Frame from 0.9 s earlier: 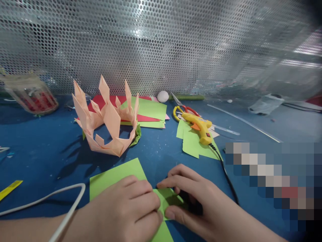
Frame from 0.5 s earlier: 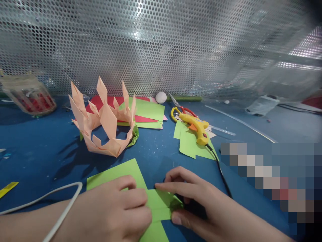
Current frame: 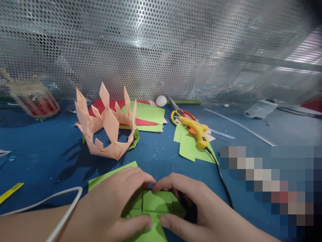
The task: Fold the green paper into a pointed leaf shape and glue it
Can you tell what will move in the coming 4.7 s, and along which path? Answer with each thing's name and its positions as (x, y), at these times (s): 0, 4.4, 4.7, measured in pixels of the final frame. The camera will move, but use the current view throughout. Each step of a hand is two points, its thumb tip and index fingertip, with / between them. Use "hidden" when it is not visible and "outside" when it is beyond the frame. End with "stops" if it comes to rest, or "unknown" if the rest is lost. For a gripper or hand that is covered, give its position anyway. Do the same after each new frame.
folded green origami paper: (153, 206) (151, 194) (156, 186)
left hand: (142, 214)/(153, 191) (137, 197)/(151, 191) (149, 187)/(154, 172)

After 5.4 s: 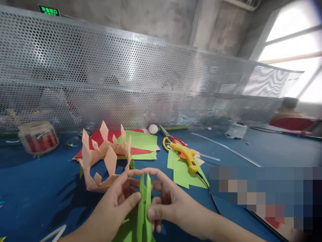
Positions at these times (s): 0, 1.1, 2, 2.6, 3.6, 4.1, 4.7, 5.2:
folded green origami paper: (144, 207) (147, 197) (145, 192) (146, 191) (151, 194) (146, 192) (139, 192) (136, 201)
left hand: (142, 195)/(142, 175) (132, 196)/(135, 190) (144, 197)/(145, 186) (141, 194)/(142, 185) (148, 196)/(158, 188) (148, 193)/(152, 183) (143, 184)/(144, 179) (145, 194)/(142, 180)
right hand: (145, 217)/(142, 175) (154, 194)/(158, 189) (154, 193)/(143, 193) (157, 199)/(144, 191) (156, 188)/(154, 201) (152, 192)/(146, 193) (150, 199)/(136, 192) (147, 193)/(144, 197)

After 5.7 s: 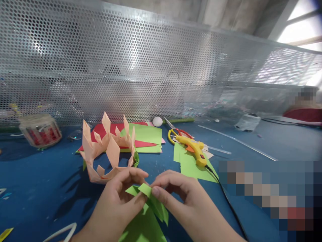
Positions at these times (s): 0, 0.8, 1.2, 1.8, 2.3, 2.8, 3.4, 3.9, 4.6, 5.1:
folded green origami paper: (149, 198) (151, 208) (153, 210) (149, 200) (145, 198) (152, 188) (154, 203) (150, 212) (153, 213) (157, 229)
left hand: (146, 192)/(146, 178) (154, 198)/(150, 186) (155, 201)/(148, 184) (155, 202)/(142, 183) (149, 197)/(141, 181) (145, 190)/(143, 181) (140, 199)/(150, 210) (137, 197)/(145, 206) (141, 202)/(147, 210) (143, 211)/(144, 227)
right hand: (151, 186)/(150, 195) (154, 199)/(156, 211) (152, 197)/(157, 210) (150, 195)/(154, 199) (146, 199)/(147, 197) (153, 183)/(142, 186) (157, 192)/(139, 193) (158, 198)/(139, 194) (152, 204)/(134, 198) (145, 226)/(152, 216)

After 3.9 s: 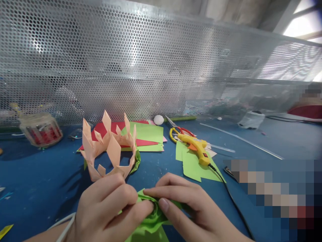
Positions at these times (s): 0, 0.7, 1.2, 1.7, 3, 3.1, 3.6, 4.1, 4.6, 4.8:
folded green origami paper: (153, 214) (156, 215) (160, 231) (154, 227) (153, 196) (152, 197) (149, 202) (149, 201) (149, 205) (150, 207)
left hand: (139, 198)/(148, 207) (143, 203)/(149, 211) (145, 213)/(146, 228) (139, 211)/(142, 230) (160, 193)/(158, 189) (160, 192)/(157, 190) (157, 191)/(153, 199) (156, 196)/(153, 201) (151, 206)/(152, 207) (153, 203)/(150, 206)
right hand: (161, 199)/(141, 195) (155, 205)/(136, 199) (148, 228)/(155, 217) (152, 231)/(155, 215) (162, 193)/(165, 190) (164, 195)/(164, 194) (159, 198)/(151, 202) (159, 197)/(153, 198) (155, 210)/(152, 206) (155, 214)/(155, 212)

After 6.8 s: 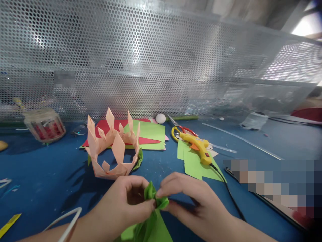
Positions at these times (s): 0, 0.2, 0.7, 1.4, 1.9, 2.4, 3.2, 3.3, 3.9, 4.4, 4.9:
folded green origami paper: (153, 207) (153, 208) (156, 202) (157, 205) (159, 209) (159, 215) (165, 218) (165, 220) (154, 186) (161, 199) (160, 198)
left hand: (159, 205)/(151, 204) (160, 200)/(150, 202) (154, 176)/(158, 191) (160, 190)/(148, 197) (166, 200)/(152, 198) (170, 210)/(155, 205) (172, 206)/(160, 209) (174, 210)/(161, 211) (153, 186)/(144, 186) (159, 213)/(150, 225) (163, 214)/(151, 214)
right hand: (162, 204)/(156, 203) (158, 199)/(159, 199) (158, 191)/(165, 192) (156, 194)/(163, 199) (157, 191)/(165, 203) (159, 202)/(169, 213) (156, 195)/(175, 216) (154, 197)/(174, 216) (157, 190)/(160, 194) (158, 192)/(159, 192) (168, 191)/(161, 173)

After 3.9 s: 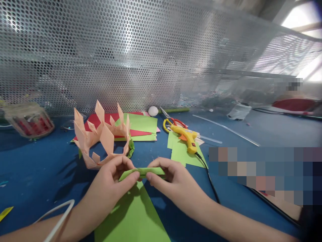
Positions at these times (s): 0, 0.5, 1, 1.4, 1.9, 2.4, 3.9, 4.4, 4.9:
folded green origami paper: (142, 173) (148, 184) (147, 182) (148, 185) (146, 185) (146, 182) (142, 174) (139, 181) (139, 186)
left hand: (141, 173)/(133, 174) (146, 195)/(138, 205) (150, 196)/(139, 197) (143, 198)/(146, 172) (136, 195)/(144, 202) (133, 189)/(148, 184) (144, 171)/(134, 152) (141, 172)/(131, 149) (142, 180)/(138, 157)
right hand: (145, 176)/(148, 180) (145, 177)/(146, 178) (154, 176)/(147, 161) (156, 180)/(163, 168) (157, 185)/(142, 190) (156, 187)/(149, 192) (152, 188)/(143, 187) (150, 177)/(155, 185) (145, 184)/(151, 195)

